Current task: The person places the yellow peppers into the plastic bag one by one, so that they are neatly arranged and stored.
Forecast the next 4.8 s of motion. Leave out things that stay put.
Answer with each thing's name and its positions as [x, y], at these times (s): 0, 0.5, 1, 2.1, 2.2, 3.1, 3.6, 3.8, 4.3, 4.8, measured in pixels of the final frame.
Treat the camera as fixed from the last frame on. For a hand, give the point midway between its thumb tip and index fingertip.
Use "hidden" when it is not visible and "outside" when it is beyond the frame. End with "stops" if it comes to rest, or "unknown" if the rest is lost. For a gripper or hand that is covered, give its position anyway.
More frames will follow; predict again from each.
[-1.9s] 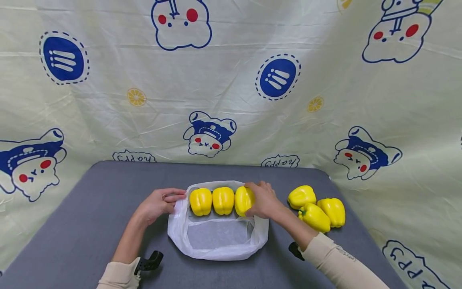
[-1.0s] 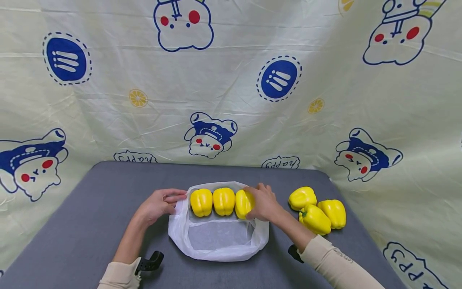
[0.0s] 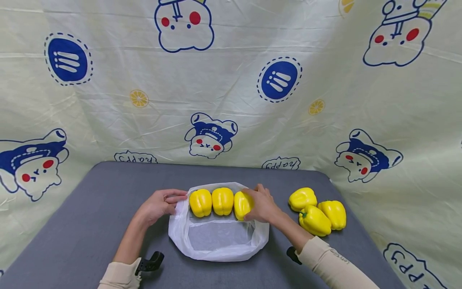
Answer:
right hand: [250, 204] [251, 203] [262, 198] [281, 195] [284, 195] [314, 206] [319, 214] [320, 215] [319, 219] [321, 220]

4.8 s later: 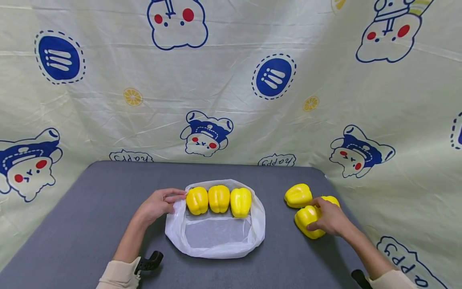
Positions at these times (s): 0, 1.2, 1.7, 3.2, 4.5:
yellow bell pepper: [310, 222] [308, 221] [308, 220] [273, 198] [232, 203]
right hand: [316, 215] [313, 218] [312, 218] [277, 196] [236, 203]

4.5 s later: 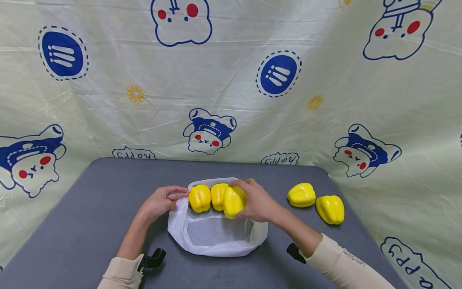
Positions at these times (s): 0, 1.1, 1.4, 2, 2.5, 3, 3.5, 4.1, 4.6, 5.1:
yellow bell pepper: [235, 201] [209, 218] [205, 220] [200, 227] stops
right hand: [239, 201] [215, 215] [211, 218] [206, 223] [204, 224] [202, 222] [202, 222] [204, 218] [223, 205] [247, 196]

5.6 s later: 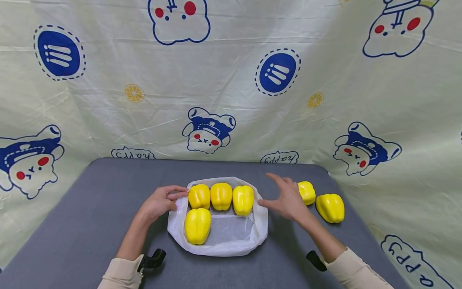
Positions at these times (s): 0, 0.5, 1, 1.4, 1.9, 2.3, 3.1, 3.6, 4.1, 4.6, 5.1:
yellow bell pepper: [302, 193] [302, 193] [302, 193] [302, 193] [301, 194] [302, 194] [302, 194] [301, 192] [291, 190] [277, 188] [261, 193]
right hand: [271, 186] [292, 181] [302, 183] [304, 185] [302, 187] [302, 187] [303, 187] [302, 186] [293, 185] [280, 184] [262, 191]

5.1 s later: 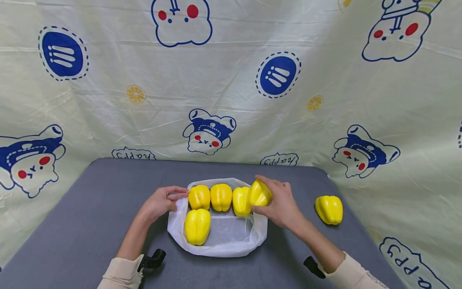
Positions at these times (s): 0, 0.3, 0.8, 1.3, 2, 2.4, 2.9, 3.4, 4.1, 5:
yellow bell pepper: [261, 194] [247, 205] [234, 218] [228, 224] [225, 225] stops
right hand: [262, 192] [251, 202] [238, 216] [233, 222] [230, 223] [228, 223] [228, 222] [230, 221] [251, 206] [287, 193]

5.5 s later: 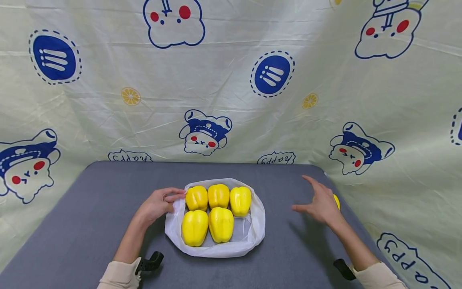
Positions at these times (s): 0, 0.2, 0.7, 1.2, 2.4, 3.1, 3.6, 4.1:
yellow bell pepper: [332, 204] [332, 204] [332, 204] [325, 207] [325, 207] [326, 208] [324, 207] [314, 202]
right hand: [304, 190] [311, 190] [324, 195] [326, 197] [328, 205] [329, 205] [328, 204] [318, 200]

